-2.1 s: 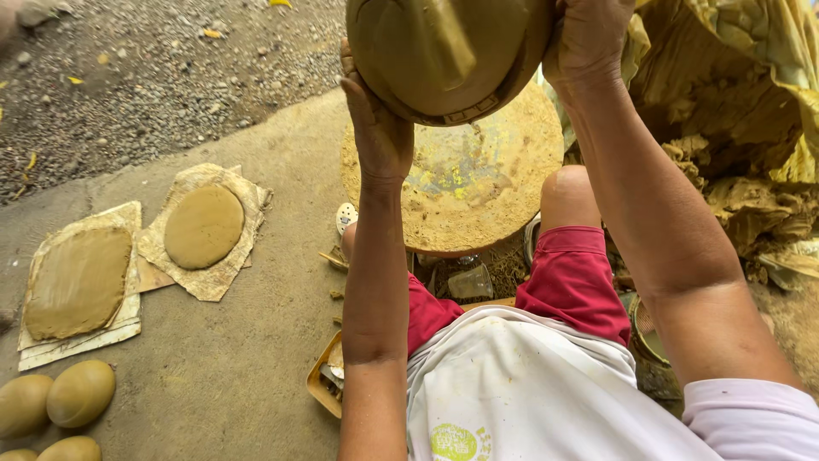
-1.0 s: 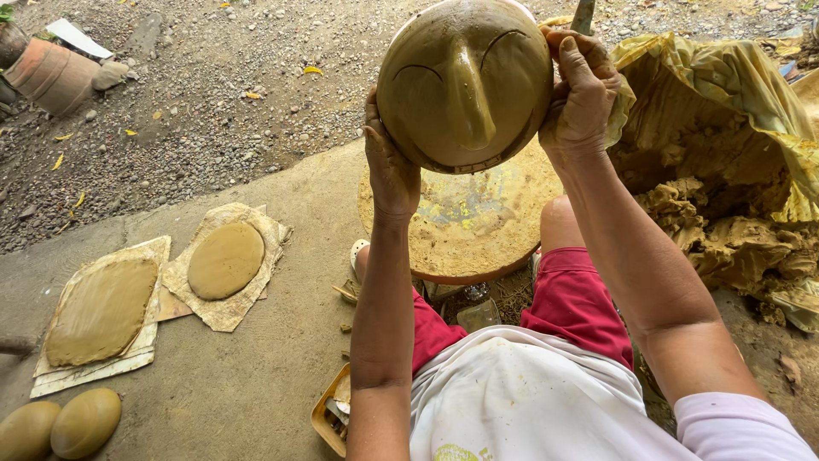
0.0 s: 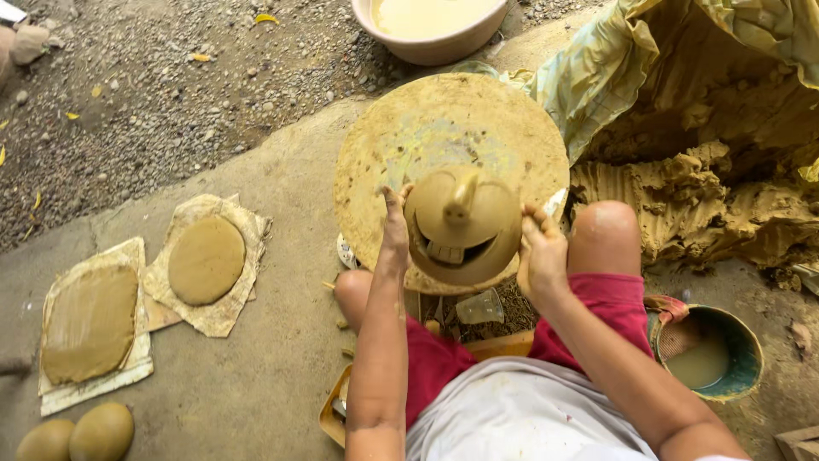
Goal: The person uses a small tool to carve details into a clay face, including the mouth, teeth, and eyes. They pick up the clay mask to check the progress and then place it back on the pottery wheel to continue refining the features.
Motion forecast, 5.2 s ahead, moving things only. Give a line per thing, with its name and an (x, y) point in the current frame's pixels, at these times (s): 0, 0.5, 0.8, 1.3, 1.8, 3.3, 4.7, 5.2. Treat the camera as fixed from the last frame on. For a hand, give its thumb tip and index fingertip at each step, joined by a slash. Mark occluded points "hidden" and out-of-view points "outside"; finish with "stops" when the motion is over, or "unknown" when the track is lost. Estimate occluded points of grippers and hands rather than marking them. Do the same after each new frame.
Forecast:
clay face mask: (462, 225) (470, 190) (448, 181) stops
small carving knife: (549, 213) (533, 225) (547, 233) (547, 179) (521, 238) (498, 210) (499, 214) (498, 218)
round pottery wheel: (450, 182) (450, 182) (450, 182) (456, 149) (455, 168) (464, 136) stops
left hand: (384, 183)/(409, 183) (409, 142)/(438, 161) (386, 179)/(390, 180) (359, 165)/(352, 161) (345, 222)/(323, 218) (350, 219)/(333, 222) stops
right hand: (526, 219)/(525, 204) (511, 240)/(517, 217) (524, 254)/(528, 233) (556, 194)/(547, 172) (528, 242)/(522, 225) (492, 217)/(492, 203) stops

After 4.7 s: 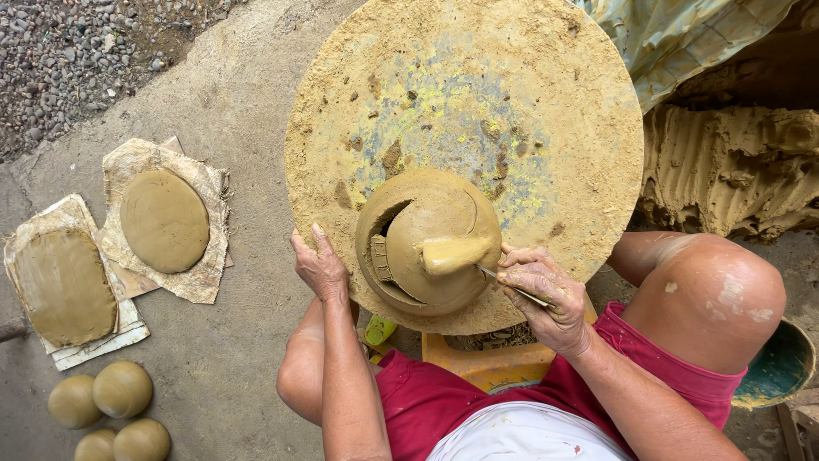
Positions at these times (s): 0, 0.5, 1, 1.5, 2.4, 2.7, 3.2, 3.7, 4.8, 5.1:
small carving knife: (516, 288) (515, 291) (516, 288) (516, 288) (528, 297) (531, 296) (532, 298) (536, 301) (562, 254) (567, 248)
round pottery wheel: (463, 155) (463, 155) (463, 155) (463, 155) (464, 152) (461, 154) (460, 150) (459, 151) (449, 145) (459, 164)
left hand: (315, 227)/(300, 226) (316, 227)/(303, 225) (315, 228)/(300, 227) (315, 232)/(303, 234) (321, 245)/(293, 236) (325, 258)/(297, 245) (328, 260)/(299, 249) (329, 263)/(298, 250) (322, 260)/(326, 244) (325, 252)/(323, 246)
right hand: (500, 290)/(500, 277) (504, 291)/(504, 279) (510, 291)/(510, 276) (510, 292)/(512, 279) (522, 298)/(526, 281) (527, 300)/(531, 281) (528, 301)/(536, 282) (532, 299)/(540, 285) (567, 265)/(566, 242) (587, 249)/(573, 233)

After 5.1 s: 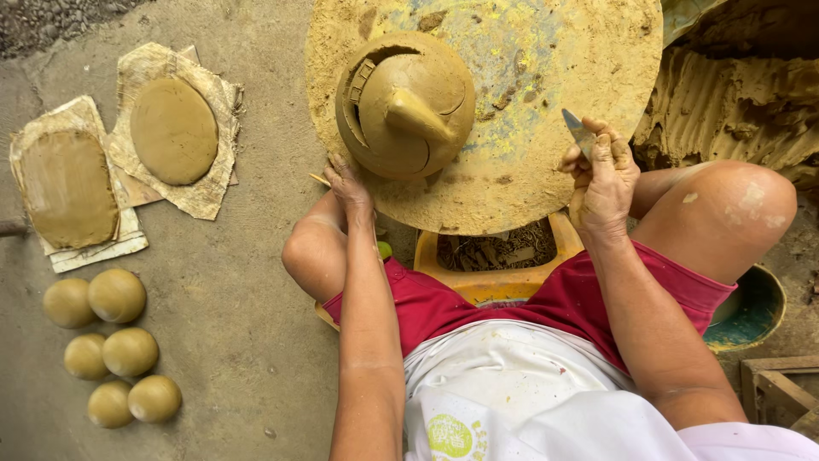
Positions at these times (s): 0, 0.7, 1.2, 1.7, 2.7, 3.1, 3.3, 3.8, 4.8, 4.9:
clay face mask: (404, 105) (404, 105) (404, 105) (404, 105) (476, 152) (472, 162) (473, 172) (467, 171) (474, 178) (475, 178)
small carving knife: (582, 137) (637, 142) (729, 65) outside (528, 59) (489, 68) (482, 75) (542, 15) (520, 225) (517, 233)
round pottery wheel: (484, 64) (499, 44) (490, 56) (482, 32) (475, 77) stops
left hand: (336, 155)/(332, 157) (340, 96)/(315, 82) (405, 29)/(377, 7) (404, 70)/(374, 58) (344, 218)/(376, 159) (383, 222)/(405, 186) (393, 225)/(397, 189) (399, 206)/(383, 160) (424, 219)/(397, 183) (431, 222)/(398, 187)
right hand: (601, 136)/(589, 123) (634, 146)/(641, 130) (721, 85)/(736, 54) outside (528, 50)/(518, 43) (488, 69)/(479, 60) (484, 78)/(474, 70) (554, 7)/(558, 7) (523, 229)/(524, 218) (518, 238)/(522, 224)

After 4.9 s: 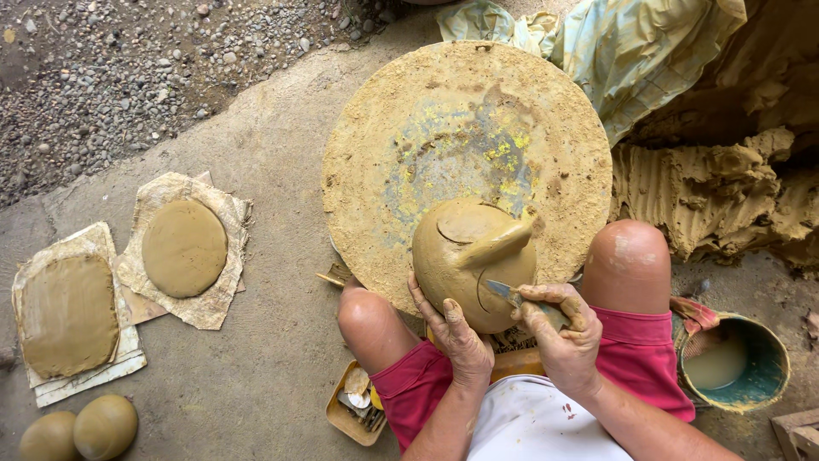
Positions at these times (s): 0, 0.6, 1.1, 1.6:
clay face mask: (473, 264) (477, 261) (493, 261) (498, 260)
small carving knife: (525, 303) (534, 295) (554, 297) (556, 292)
left hand: (447, 301)/(410, 276) (462, 304)/(421, 280) (514, 311)/(461, 278) (524, 313)/(463, 281)
right hand: (526, 308)/(527, 294) (535, 298)/(530, 283) (549, 297)/(549, 289) (550, 293)/(554, 283)

